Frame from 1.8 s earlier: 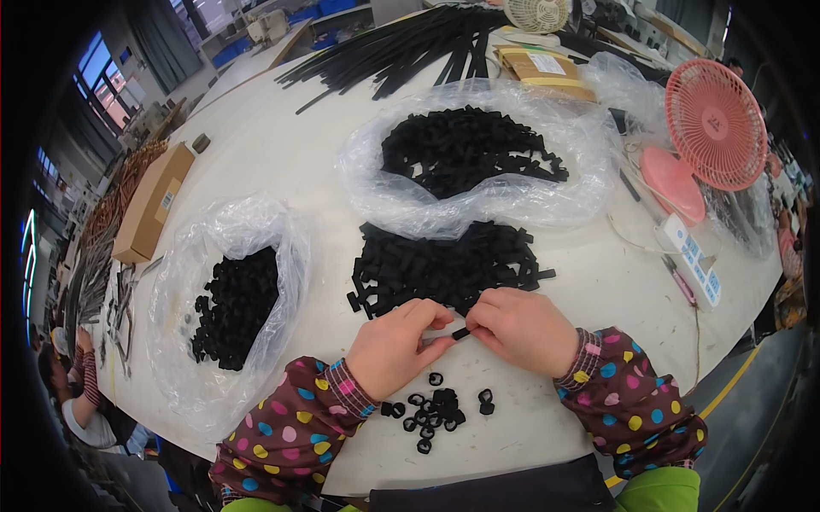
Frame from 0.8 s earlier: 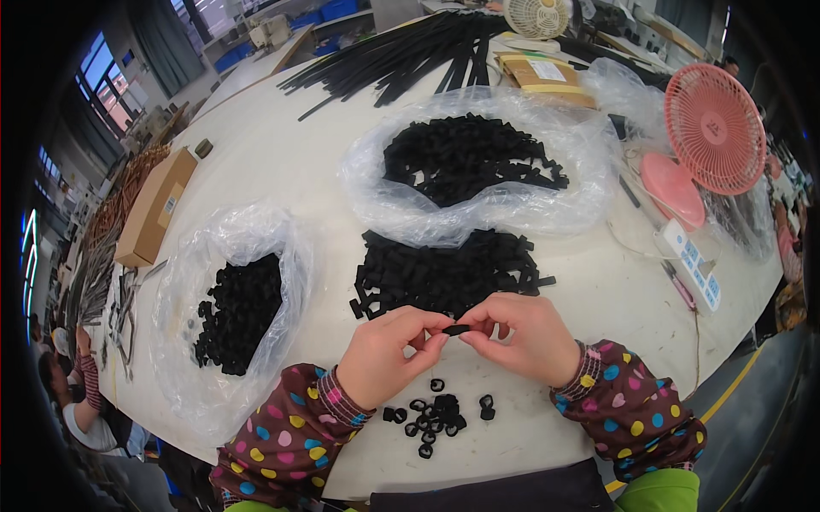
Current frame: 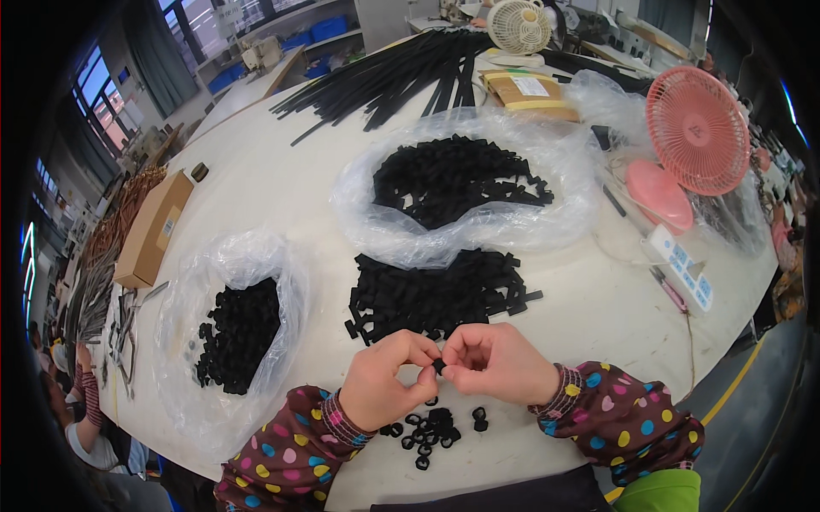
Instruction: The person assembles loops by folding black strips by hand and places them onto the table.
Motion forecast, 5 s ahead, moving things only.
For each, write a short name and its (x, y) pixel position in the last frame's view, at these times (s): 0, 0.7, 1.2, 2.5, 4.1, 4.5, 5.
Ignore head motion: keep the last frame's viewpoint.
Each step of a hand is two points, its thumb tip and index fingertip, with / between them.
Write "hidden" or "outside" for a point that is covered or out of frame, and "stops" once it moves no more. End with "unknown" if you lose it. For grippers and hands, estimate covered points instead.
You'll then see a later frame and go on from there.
black strip loop: (438, 366) (449, 354) (437, 366) (438, 361) (453, 396) stops
left hand: (432, 374)/(422, 364) (443, 372)/(439, 356) (426, 371)/(422, 359) (433, 369)/(425, 358) (427, 354)/(431, 337) (419, 360)/(414, 361) (418, 371)/(419, 370)
right hand: (446, 376)/(451, 371) (454, 359)/(465, 350) (446, 376)/(452, 365) (443, 377)/(450, 370) (445, 357)/(445, 352) (442, 362)/(442, 356) (440, 377)/(445, 369)

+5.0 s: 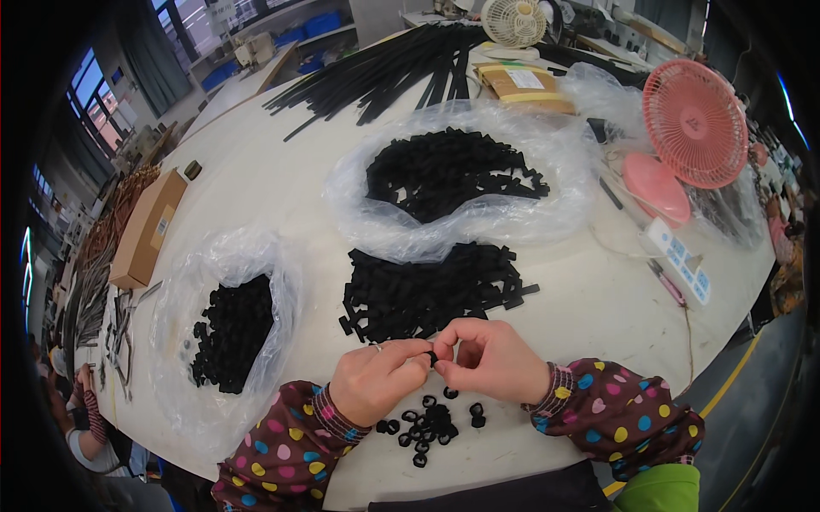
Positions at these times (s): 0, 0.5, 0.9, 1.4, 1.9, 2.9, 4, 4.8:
black strip loop: (433, 358) (441, 379) (438, 357) (434, 376) (437, 380) hidden (435, 392) (435, 392)
black strip loop: hidden hidden hidden hidden hidden (472, 340) (448, 364) (442, 349)
left hand: (416, 366)/(416, 365) (431, 377)/(430, 376) (427, 367)/(424, 352) (423, 379)/(422, 366) (430, 390)/(424, 377) (441, 411)/(438, 399) (433, 372)/(431, 355) (429, 360)/(439, 338)
right hand: (438, 371)/(443, 363) (447, 386)/(457, 374) (448, 368)/(461, 361) (443, 386)/(447, 373) (443, 392)/(453, 376) (482, 350)/(492, 333) (456, 371)/(461, 361) (447, 348)/(451, 352)

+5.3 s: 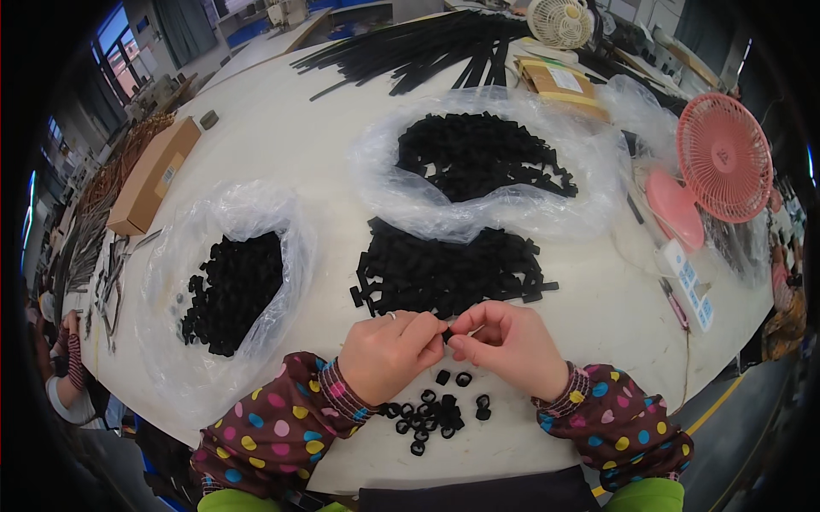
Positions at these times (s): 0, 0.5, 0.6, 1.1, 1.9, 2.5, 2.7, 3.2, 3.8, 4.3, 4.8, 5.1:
black strip loop: (447, 335) (459, 348) (458, 354) (456, 334) (466, 351) (461, 343) (462, 349) (460, 343) (452, 336) (459, 340) (452, 339) (462, 325)
left hand: (427, 335)/(432, 328) (449, 333)/(446, 337) (450, 340)/(453, 347) (445, 343)/(444, 330) (450, 363)/(448, 350) (453, 354)/(449, 343) (452, 352)/(448, 342) (451, 352)/(445, 342) (448, 346)/(443, 337) (450, 349)/(441, 342) (447, 346)/(441, 336) (450, 328)/(448, 323)
right hand: (454, 343)/(457, 335) (463, 352)/(468, 348) (464, 359)/(468, 354) (464, 344)/(474, 335) (469, 356)/(467, 345) (474, 343)/(472, 339) (468, 355)/(471, 347) (472, 333)/(463, 339) (452, 362)/(458, 358) (467, 336)/(466, 334) (459, 348)/(466, 337) (471, 319)/(469, 321)

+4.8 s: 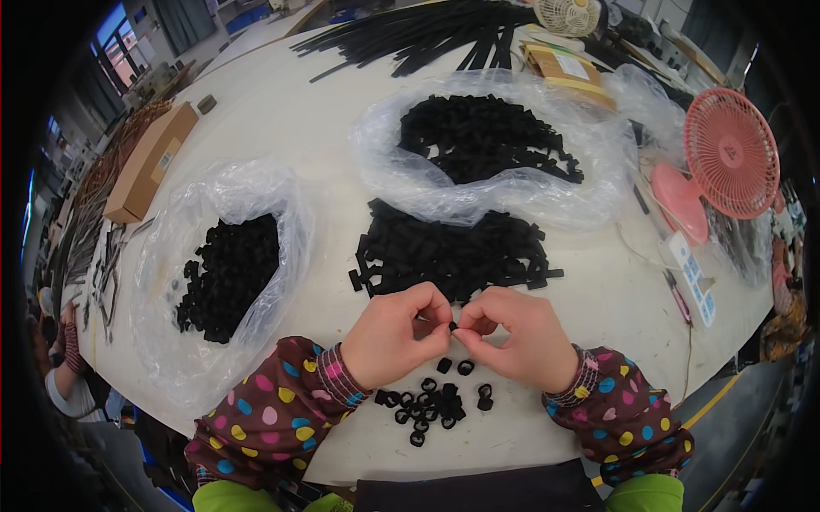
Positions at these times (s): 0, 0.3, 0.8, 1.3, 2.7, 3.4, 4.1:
black strip loop: (454, 326) (465, 311) (462, 314) (452, 314) (469, 449) stops
black strip loop: hidden hidden hidden hidden (468, 305) (464, 391) (463, 312)
left hand: (449, 333)/(442, 323) (453, 315)/(450, 310) (459, 328)/(451, 321) (450, 316)/(442, 308) outside outside (458, 329)/(459, 295)
right hand: (461, 335)/(469, 324) (474, 306)/(472, 308) (470, 312)/(474, 314) (463, 320)/(470, 315) (482, 311)/(484, 302) (461, 410)/(445, 384) (469, 323)/(465, 307)

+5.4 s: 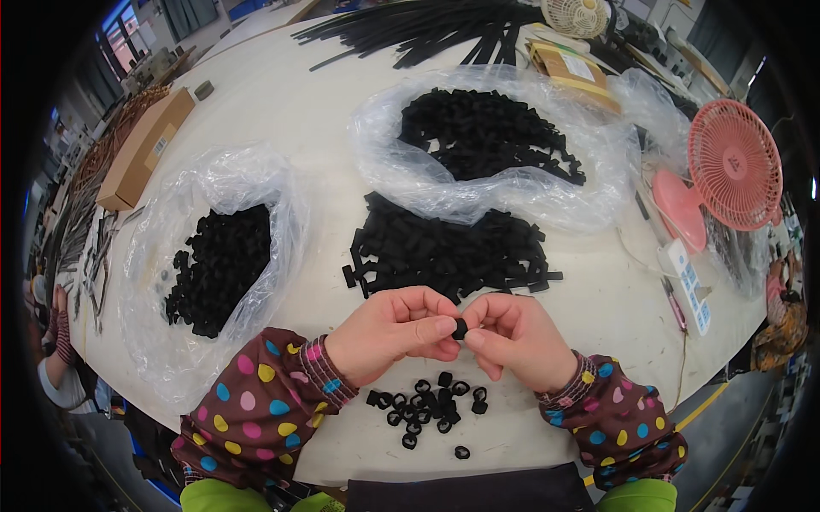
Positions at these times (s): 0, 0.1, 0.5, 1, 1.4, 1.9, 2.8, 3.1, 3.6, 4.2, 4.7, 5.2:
black strip loop: (459, 329) (457, 330) (455, 329) (461, 313) (458, 333) (461, 344) (450, 321) (444, 324) (445, 328) (426, 345) (411, 359) hidden
left hand: (447, 322)/(454, 317) (446, 322)/(451, 318) (447, 329)/(445, 319) (451, 331)/(449, 316) (440, 336)/(436, 328) (445, 353)/(450, 339) (442, 327)/(441, 315) (434, 330)/(431, 314) (436, 334)/(433, 322) (430, 384)/(445, 386) (423, 322)/(432, 313) (441, 319)/(450, 301)
right hand: (465, 340)/(465, 337) (461, 343)/(465, 336) (463, 337)/(469, 326) (468, 320)/(480, 314) (466, 342)/(463, 328) (470, 346)/(462, 338) (456, 335)/(458, 332) (451, 336)/(450, 332) (454, 337)/(458, 335) (481, 296)/(487, 285) (473, 306)/(474, 298) (461, 315)/(458, 314)

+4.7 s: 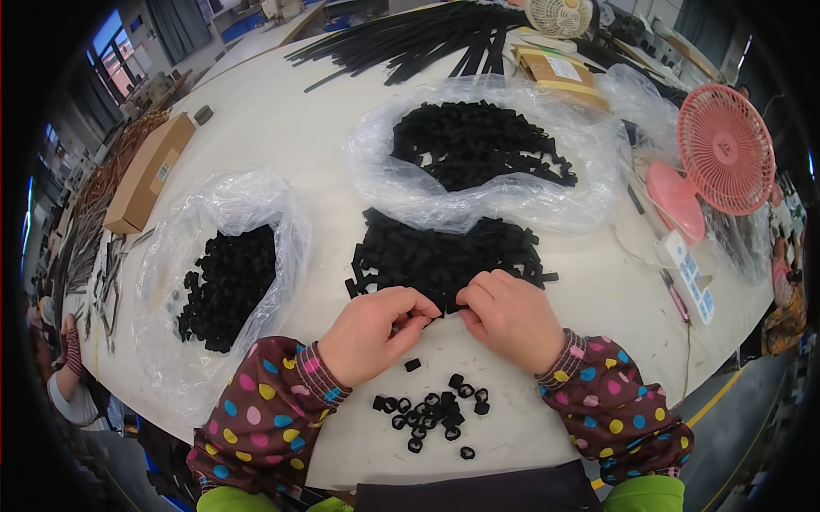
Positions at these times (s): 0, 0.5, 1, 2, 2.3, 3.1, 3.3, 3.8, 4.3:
black strip loop: (448, 308) (449, 314) (444, 323) (452, 335) (449, 343) (448, 327) (452, 341) (451, 338) (450, 333)
left hand: (423, 328)/(431, 319) (437, 324)/(446, 307) (431, 331)/(434, 317) (437, 320)/(446, 326) (440, 327)/(445, 337) (439, 341)/(437, 328) (437, 352)/(437, 339) (437, 341)/(436, 327) (443, 348)/(435, 335)
right hand: (470, 311)/(470, 304) (457, 320)/(454, 319) (450, 331)/(451, 326) (459, 346)/(462, 343) (458, 354)/(459, 347) (462, 334)/(467, 325) (464, 338)/(460, 331) (457, 344)/(462, 337) (455, 347)/(457, 339)

